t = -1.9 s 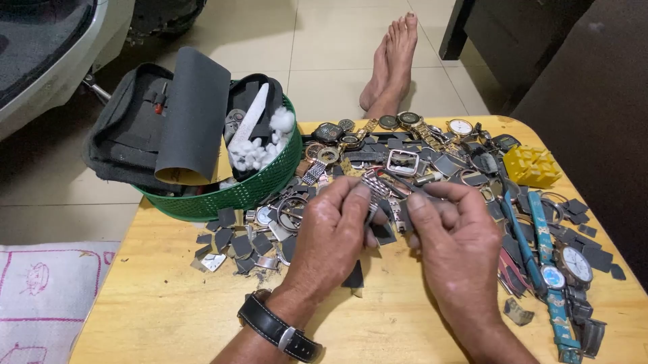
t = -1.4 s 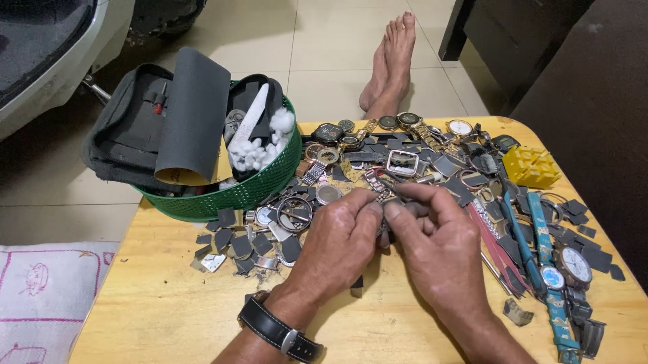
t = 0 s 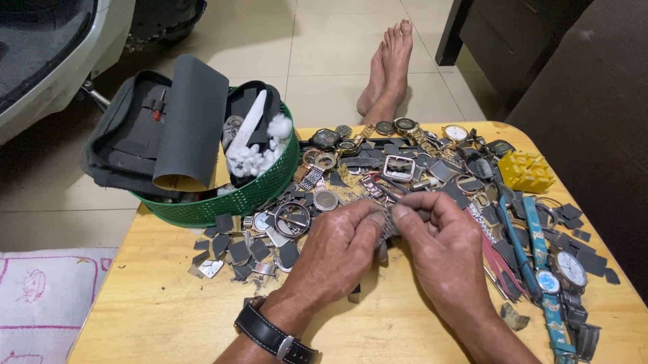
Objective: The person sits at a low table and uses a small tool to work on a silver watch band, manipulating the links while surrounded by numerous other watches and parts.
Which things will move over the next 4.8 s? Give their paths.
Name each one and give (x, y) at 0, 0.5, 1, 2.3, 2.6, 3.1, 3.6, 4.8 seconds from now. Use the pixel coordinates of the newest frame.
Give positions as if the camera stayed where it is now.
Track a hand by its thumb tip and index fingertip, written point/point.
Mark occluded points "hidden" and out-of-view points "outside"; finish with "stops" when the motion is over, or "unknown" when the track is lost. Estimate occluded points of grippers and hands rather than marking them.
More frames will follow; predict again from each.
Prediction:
silver metal link watch band: (388, 224) (383, 226) (382, 228) (378, 231) (382, 225) (375, 210) (375, 211) (380, 208)
small dark gray sandpaper piece: (393, 212) (383, 210) (381, 210) (377, 210) (381, 206) (385, 202) (383, 204) (392, 202)
left hand: (378, 219)/(390, 231) (372, 223)/(376, 242) (376, 219)/(379, 239) (367, 216)/(381, 229) (375, 224)/(383, 238) (370, 209)/(380, 213) (367, 208)/(378, 215) (375, 214)/(384, 211)
right hand: (397, 221)/(399, 207) (388, 214)/(392, 202) (386, 215)/(386, 204) (384, 214)/(386, 204) (387, 208)/(390, 200) (389, 203)/(388, 195) (387, 208)/(387, 198) (397, 204)/(400, 188)

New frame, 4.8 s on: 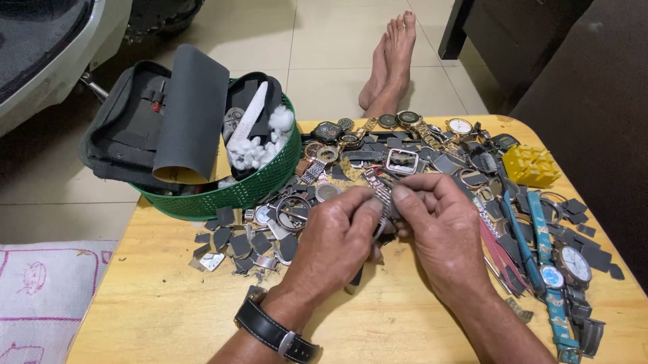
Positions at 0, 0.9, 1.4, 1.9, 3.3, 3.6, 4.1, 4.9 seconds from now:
silver metal link watch band: (383, 203) (388, 227) (384, 224) (392, 232) (399, 229) (397, 229) stops
left hand: (378, 210)/(387, 206) (381, 218)/(387, 227) (378, 213)/(385, 225) (382, 220)/(384, 239) (385, 220)/(384, 238) (382, 220)/(390, 231) (382, 217)/(383, 234) (385, 223)/(392, 227)

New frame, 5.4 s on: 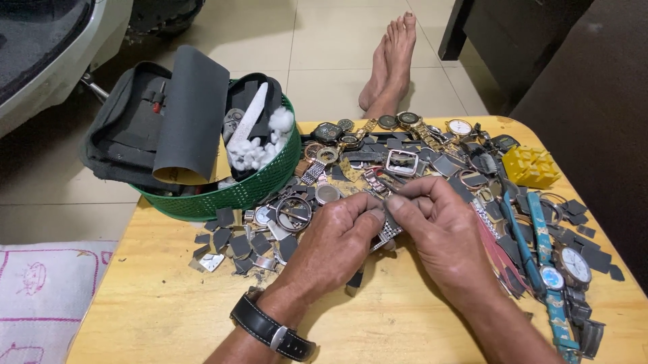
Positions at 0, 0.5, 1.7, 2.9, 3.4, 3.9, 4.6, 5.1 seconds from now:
silver metal link watch band: (388, 229) (386, 219) (393, 221) (384, 212) (350, 191) (389, 216) (388, 232) (385, 233)
small dark gray sandpaper piece: (389, 205) (398, 207) (395, 202) (407, 205) (382, 210) (423, 217) (392, 210) (384, 204)
left hand: (377, 216)/(384, 232) (382, 211)/(387, 220) (380, 213)/(386, 228) (376, 203)/(383, 209) (342, 180)/(353, 185) (378, 207)/(386, 217) (381, 217)/(388, 226) (378, 216)/(391, 227)
right hand: (395, 207)/(396, 193) (403, 206)/(416, 179) (404, 197)/(406, 187) (415, 199)/(415, 184) (400, 213)/(400, 196) (428, 199)/(431, 185) (400, 218)/(404, 187) (397, 217)/(394, 203)

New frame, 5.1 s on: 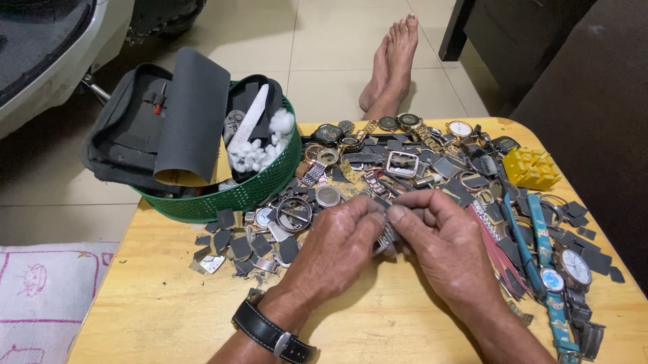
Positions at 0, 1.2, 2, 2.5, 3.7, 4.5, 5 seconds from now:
silver metal link watch band: (386, 236) (395, 238) (389, 228) (399, 240) (389, 234) (386, 223) (384, 213)
small dark gray sandpaper piece: (385, 206) (388, 206) (397, 221) (387, 209) (391, 215) (396, 208) (396, 212)
left hand: (379, 219)/(392, 229) (385, 223)/(386, 241) (377, 216)/(383, 234) (384, 230)/(383, 246) (383, 223)/(387, 231) (393, 236)/(393, 226) (389, 229)/(389, 213)
right hand: (398, 219)/(395, 205) (400, 209)/(398, 198) (403, 219)/(399, 194) (393, 209)/(391, 196) (397, 216)/(401, 191) (401, 208)/(403, 190) (401, 211)/(407, 187)

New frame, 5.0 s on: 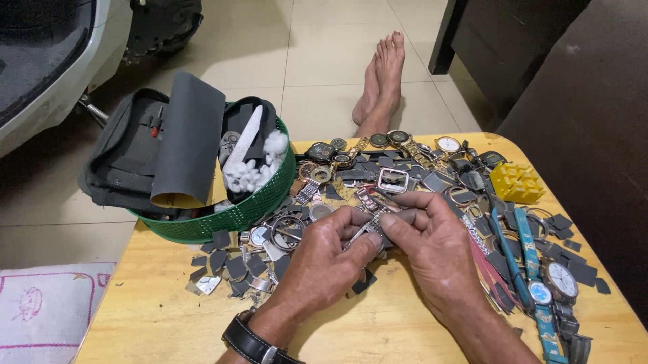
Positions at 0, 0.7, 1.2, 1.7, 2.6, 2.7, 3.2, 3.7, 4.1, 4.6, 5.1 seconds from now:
silver metal link watch band: (373, 227) (376, 243) (380, 244) (387, 252) (383, 244) (386, 246) (374, 238) (384, 255) (375, 245) (374, 241) (377, 235)
small dark gray sandpaper piece: (385, 225) (387, 237) (378, 222) (376, 225) (379, 221) (378, 221) (386, 241) (375, 220) (379, 224) (382, 225) (386, 228)
left hand: (377, 243)/(378, 227) (367, 236)/(378, 241) (369, 237)/(374, 249) (373, 244)/(371, 260) (370, 236)/(373, 251) (371, 238)/(373, 255) (364, 233)/(371, 244) (381, 252)/(380, 256) (376, 246)/(379, 241) (375, 243)/(380, 244) (371, 236)/(378, 237)
right hand: (389, 225)/(394, 201) (388, 229)/(387, 203) (383, 223)/(382, 204) (382, 220)/(382, 212) (387, 217)/(388, 207) (386, 216)/(388, 206) (385, 232)/(382, 205) (382, 218)/(382, 206) (383, 223)/(384, 204) (387, 222)/(386, 208) (389, 220)/(390, 200)

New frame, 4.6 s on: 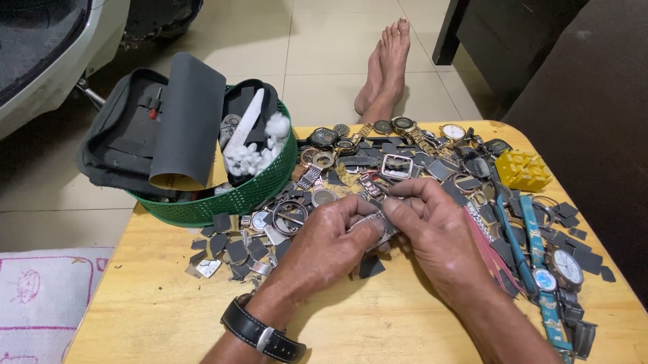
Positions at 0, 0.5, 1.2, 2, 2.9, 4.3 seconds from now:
small dark gray sandpaper piece: (386, 210) (390, 214) (389, 225) (388, 230) (383, 209) (385, 206)
left hand: (378, 228)/(383, 230) (374, 221)/(382, 223) (369, 217)/(378, 219) (378, 227)/(378, 234) stops

